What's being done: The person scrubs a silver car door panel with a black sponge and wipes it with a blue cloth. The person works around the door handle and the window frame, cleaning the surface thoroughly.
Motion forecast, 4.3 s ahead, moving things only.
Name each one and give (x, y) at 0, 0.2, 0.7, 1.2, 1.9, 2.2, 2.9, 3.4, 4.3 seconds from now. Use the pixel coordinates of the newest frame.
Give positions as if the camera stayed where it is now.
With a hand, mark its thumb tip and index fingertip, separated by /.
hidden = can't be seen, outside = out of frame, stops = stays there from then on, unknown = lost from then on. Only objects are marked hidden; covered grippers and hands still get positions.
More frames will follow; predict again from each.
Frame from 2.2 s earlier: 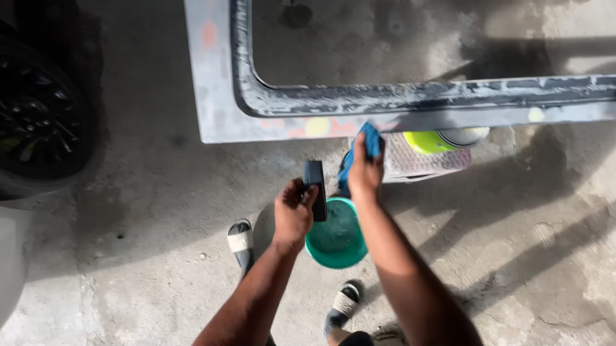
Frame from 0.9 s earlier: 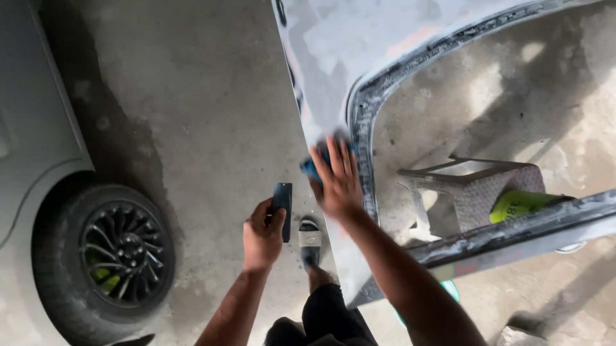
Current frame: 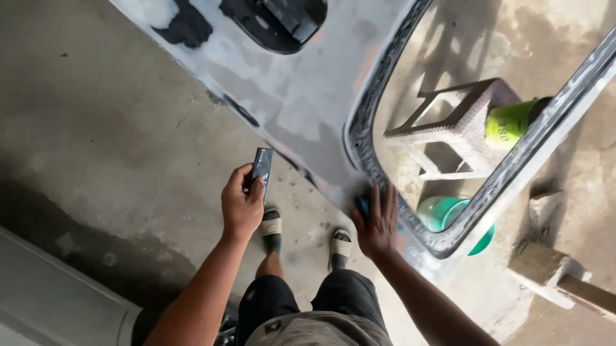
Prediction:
black rectangular sponge: (261, 174) (250, 181) (283, 123) (352, 190) (352, 160) (366, 182) (362, 176) (350, 196) (372, 219)
blue cloth: (370, 205) (319, 105) (374, 188) (417, 227) (423, 229) (423, 230) stops
left hand: (261, 179)/(255, 168) (251, 185)/(245, 175) (273, 129)/(276, 117) (346, 222)/(359, 195) (368, 197)/(360, 162) (370, 216)/(369, 178) (373, 221)/(369, 181) (348, 225)/(355, 199) (364, 238)/(374, 216)
right hand: (355, 211)/(376, 186) (298, 107)/(315, 74) (361, 193)/(375, 173) (411, 229)/(428, 221) (414, 229)/(432, 219) (413, 230)/(431, 221) stops

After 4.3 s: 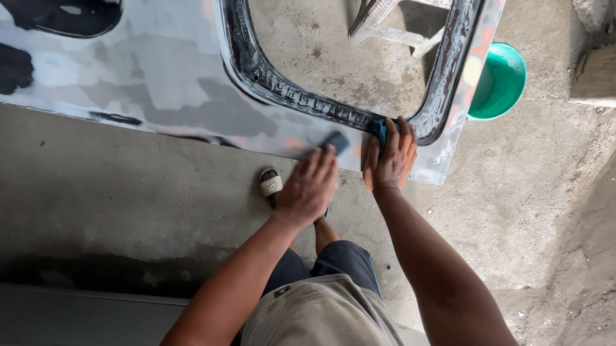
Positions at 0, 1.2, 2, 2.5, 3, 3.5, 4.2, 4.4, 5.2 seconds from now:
black rectangular sponge: (325, 154) (193, 102) (98, 86) (125, 70) (127, 73) (163, 3) (227, 127) (114, 30) (219, 120)
blue cloth: (386, 136) (389, 137) (221, 113) (265, 106) (186, 58) (287, 125) (281, 119) (282, 120) (291, 119)
left hand: (329, 176)/(325, 150) (264, 130)/(223, 99) (145, 128)/(119, 89) (164, 133)/(152, 87) (153, 127)/(137, 80) (193, 68)/(171, 3) (212, 180)/(225, 125) (171, 108)/(141, 49) (246, 165)/(227, 123)
right hand: (376, 141)/(388, 119) (380, 142)/(393, 122) (207, 124)/(215, 91) (247, 104)/(271, 81) (174, 87)/(168, 42) (277, 136)/(291, 108) (269, 128)/(285, 101) (268, 129)/(285, 103) (281, 132)/(287, 103)

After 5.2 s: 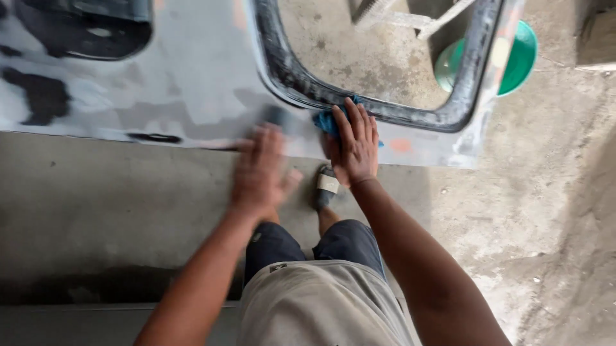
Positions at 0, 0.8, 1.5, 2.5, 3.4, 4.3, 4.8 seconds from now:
black rectangular sponge: (269, 130) (373, 163) (326, 138) (353, 142) (334, 140) (252, 114) outside
blue cloth: (340, 122) (428, 133) (427, 132) (433, 134) (434, 135) (350, 132) (285, 100)
left hand: (299, 172)/(277, 131) (371, 200)/(372, 162) (326, 145)/(330, 130) (351, 154)/(357, 143) (328, 151)/(340, 143) (248, 132)/(255, 120) (195, 12)/outside
right hand: (329, 136)/(336, 106) (409, 136)/(433, 117) (409, 138)/(434, 119) (415, 139)/(440, 121) (416, 139)/(442, 122) (333, 140)/(349, 116) (271, 111)/(283, 79)

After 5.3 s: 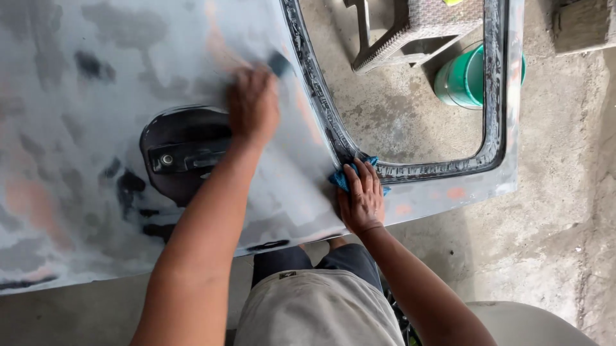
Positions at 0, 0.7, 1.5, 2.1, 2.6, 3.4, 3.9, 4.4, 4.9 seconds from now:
black rectangular sponge: (267, 75) (295, 135) (257, 96) (289, 162) (292, 167) (316, 98) (308, 74) (319, 112) (338, 158)
blue cloth: (354, 179) (357, 174) (358, 179) (356, 179) (248, 207) (288, 154) (279, 134) stops
left hand: (275, 90)/(274, 76) (291, 148)/(300, 133) (272, 119)/(271, 104) (285, 196)/(281, 161) (270, 217)/(242, 186) (311, 172)/(296, 140) (303, 151)/(284, 120) stops
right hand: (340, 191)/(347, 165) (343, 190)/(348, 164) (342, 193)/(350, 166) (353, 183)/(357, 163) (280, 180)/(303, 159) (319, 119)/(321, 97) (311, 94)/(315, 74) (323, 129)/(326, 108) (341, 174)/(339, 151)

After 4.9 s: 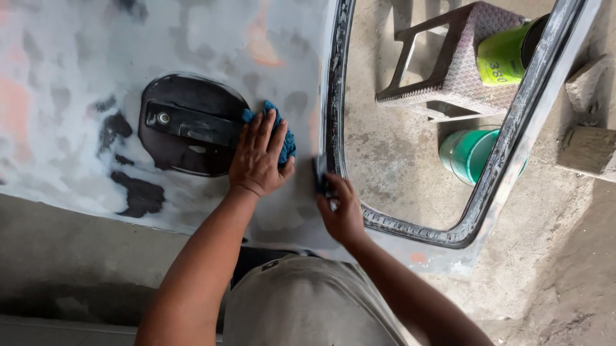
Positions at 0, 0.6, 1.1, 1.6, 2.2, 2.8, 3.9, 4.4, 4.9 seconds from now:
black rectangular sponge: (321, 177) (305, 191) (285, 156) (275, 154) (224, 224) (275, 185) (302, 230) (297, 216) (309, 210)
blue cloth: (272, 132) (271, 130) (246, 174) (238, 174) (172, 174) (170, 176) (263, 116) (196, 150) (179, 169)
left hand: (290, 157)/(283, 121) (287, 156)/(283, 120) (260, 199)/(256, 168) (257, 202)/(251, 169) (195, 199)/(184, 163) (192, 199)/(181, 164) (266, 143)/(274, 111) (214, 177)/(213, 148) (190, 200)/(192, 174)
right hand: (319, 194)/(325, 170) (322, 204)/(306, 184) (301, 169)/(286, 154) (284, 169)/(277, 150) (240, 238)/(222, 222) (285, 201)/(275, 180) (307, 247)/(311, 225) (295, 232)/(299, 214) (305, 220)/(313, 203)

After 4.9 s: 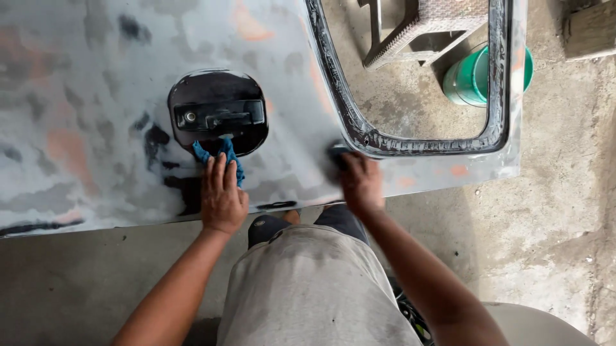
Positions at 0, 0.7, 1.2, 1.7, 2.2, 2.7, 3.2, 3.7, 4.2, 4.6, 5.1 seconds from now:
black rectangular sponge: (343, 160) (281, 187) (275, 177) (280, 177) (277, 189) (282, 166) (266, 129) (304, 105) (328, 160) (333, 166) (307, 115)
blue cloth: (220, 160) (220, 164) (219, 165) (223, 168) (227, 170) (234, 168) (242, 164) (276, 141) (322, 109) (290, 44) (240, 161)
left hand: (237, 185)/(233, 160) (248, 185)/(233, 161) (247, 186)/(231, 158) (247, 191)/(235, 161) (251, 191)/(238, 163) (262, 193)/(249, 164) (268, 188)/(258, 162) (289, 175)/(292, 147) (322, 129)/(335, 108) (301, 71)/(300, 45) (256, 183)/(245, 158)
right hand: (342, 172)/(344, 155) (298, 193)/(291, 178) (287, 195)/(274, 176) (300, 187)/(292, 168) (295, 195)/(278, 182) (296, 184)/(276, 172) (281, 127)/(264, 118) (314, 119)/(302, 100) (336, 177)/(330, 156) (341, 184)/(333, 162) (318, 130)/(309, 108)

